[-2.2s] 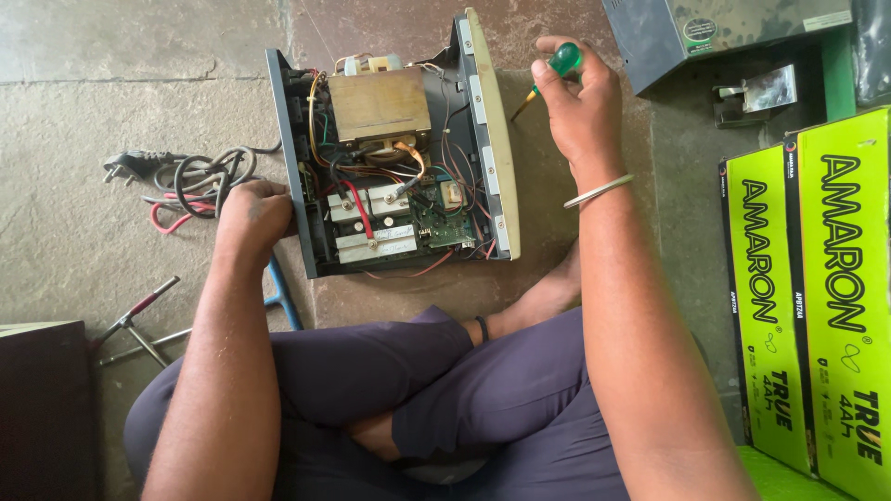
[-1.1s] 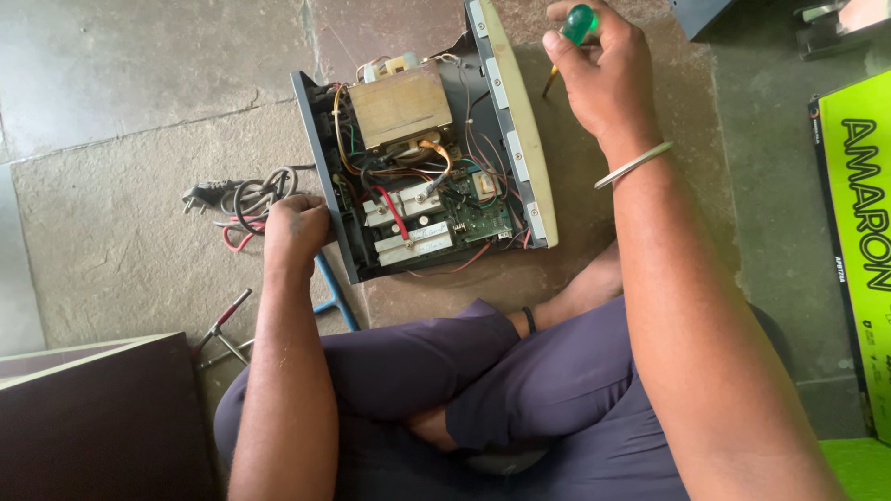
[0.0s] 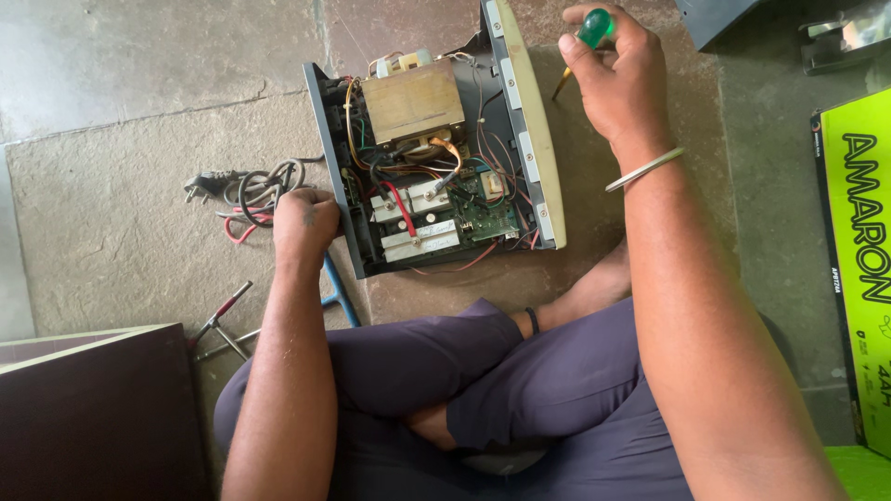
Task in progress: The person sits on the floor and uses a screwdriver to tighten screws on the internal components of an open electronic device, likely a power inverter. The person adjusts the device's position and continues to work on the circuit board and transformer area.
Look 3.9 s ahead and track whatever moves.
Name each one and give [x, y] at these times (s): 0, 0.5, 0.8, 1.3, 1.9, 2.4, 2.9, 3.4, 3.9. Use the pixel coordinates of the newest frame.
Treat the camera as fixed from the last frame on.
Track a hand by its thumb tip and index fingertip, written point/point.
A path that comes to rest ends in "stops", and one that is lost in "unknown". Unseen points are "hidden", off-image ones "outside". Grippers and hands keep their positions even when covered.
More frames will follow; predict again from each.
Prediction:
green-handled screwdriver with yellow shaft: [586, 43] [582, 43] [589, 43] [594, 46] [643, 41] [781, 7] [754, 2] outside [778, 14]
left hand: [329, 208]/[337, 202] [327, 205]/[336, 202] [327, 203]/[337, 202] [323, 211]/[338, 222] [335, 215]/[331, 212] [403, 266]/[387, 243] [393, 268]/[390, 230] [378, 271]/[395, 246] [392, 265]/[401, 285]
right hand: [564, 41]/[571, 21] [561, 44]/[568, 23] [568, 45]/[573, 32] [573, 45]/[580, 34] [611, 39]/[622, 27] outside outside outside outside

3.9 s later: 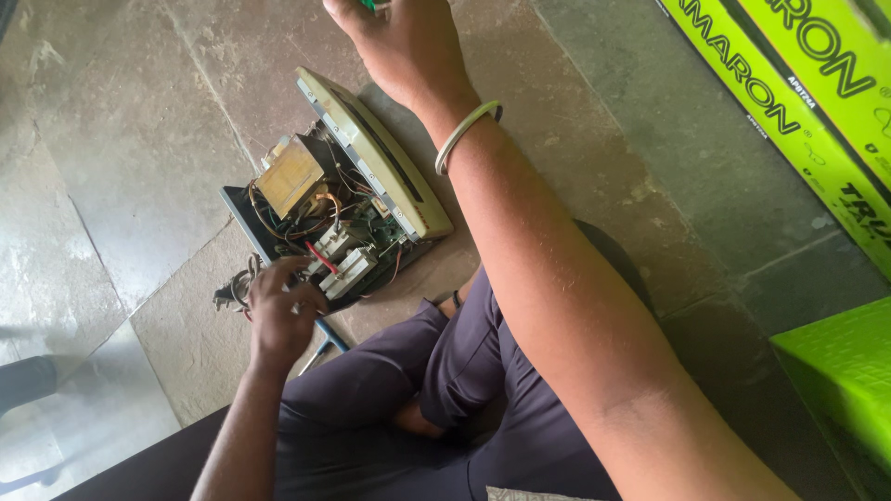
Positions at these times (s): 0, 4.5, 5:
left hand: [303, 296]/[318, 308] [267, 283]/[244, 284] [259, 271]/[306, 265]

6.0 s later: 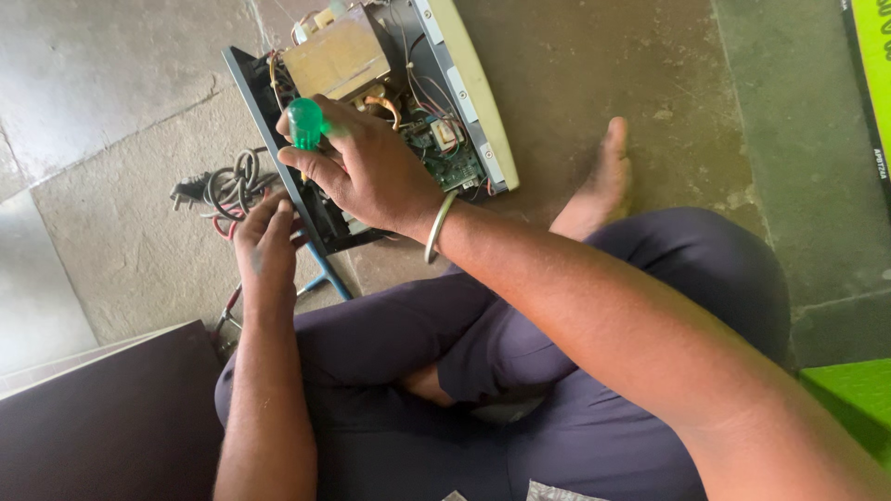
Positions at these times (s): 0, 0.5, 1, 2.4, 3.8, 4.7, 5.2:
green-handled screwdriver with yellow shaft: [306, 128] [303, 252] [339, 274] [349, 47] [347, 163] [277, 219] [282, 152]
left hand: [283, 202]/[293, 186] [291, 196]/[278, 168] [295, 194]/[293, 171] [246, 173]/[252, 179] [336, 274]/[317, 256] [312, 260]/[318, 250] [316, 252]/[322, 247]
right hand: [285, 157]/[295, 136] [313, 266]/[290, 236] [350, 289]/[334, 287] [347, 51]/[327, 34] [325, 160]/[332, 154] [266, 254]/[255, 192] [263, 194]/[265, 113]

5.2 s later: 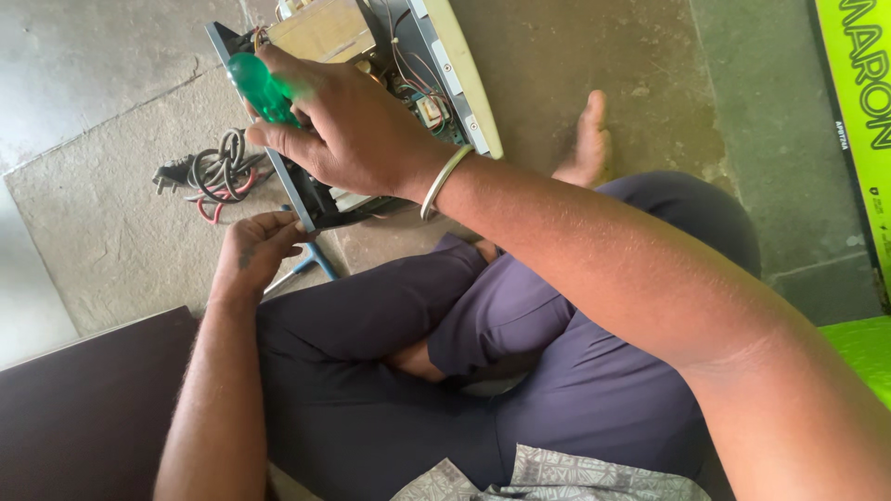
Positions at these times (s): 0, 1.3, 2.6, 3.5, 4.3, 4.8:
green-handled screwdriver with yellow shaft: [270, 100] [277, 162] [235, 187] [210, 205] [256, 200] [314, 177]
left hand: [300, 225]/[306, 222] [298, 229]/[296, 224] [306, 223]/[298, 221] [309, 212]/[303, 201] [311, 218]/[303, 216] [311, 221]/[308, 212]
right hand: [252, 141]/[254, 60] [266, 198]/[256, 134] [243, 225]/[204, 150] [239, 225]/[194, 187] [274, 230]/[235, 186] [308, 217]/[301, 193]

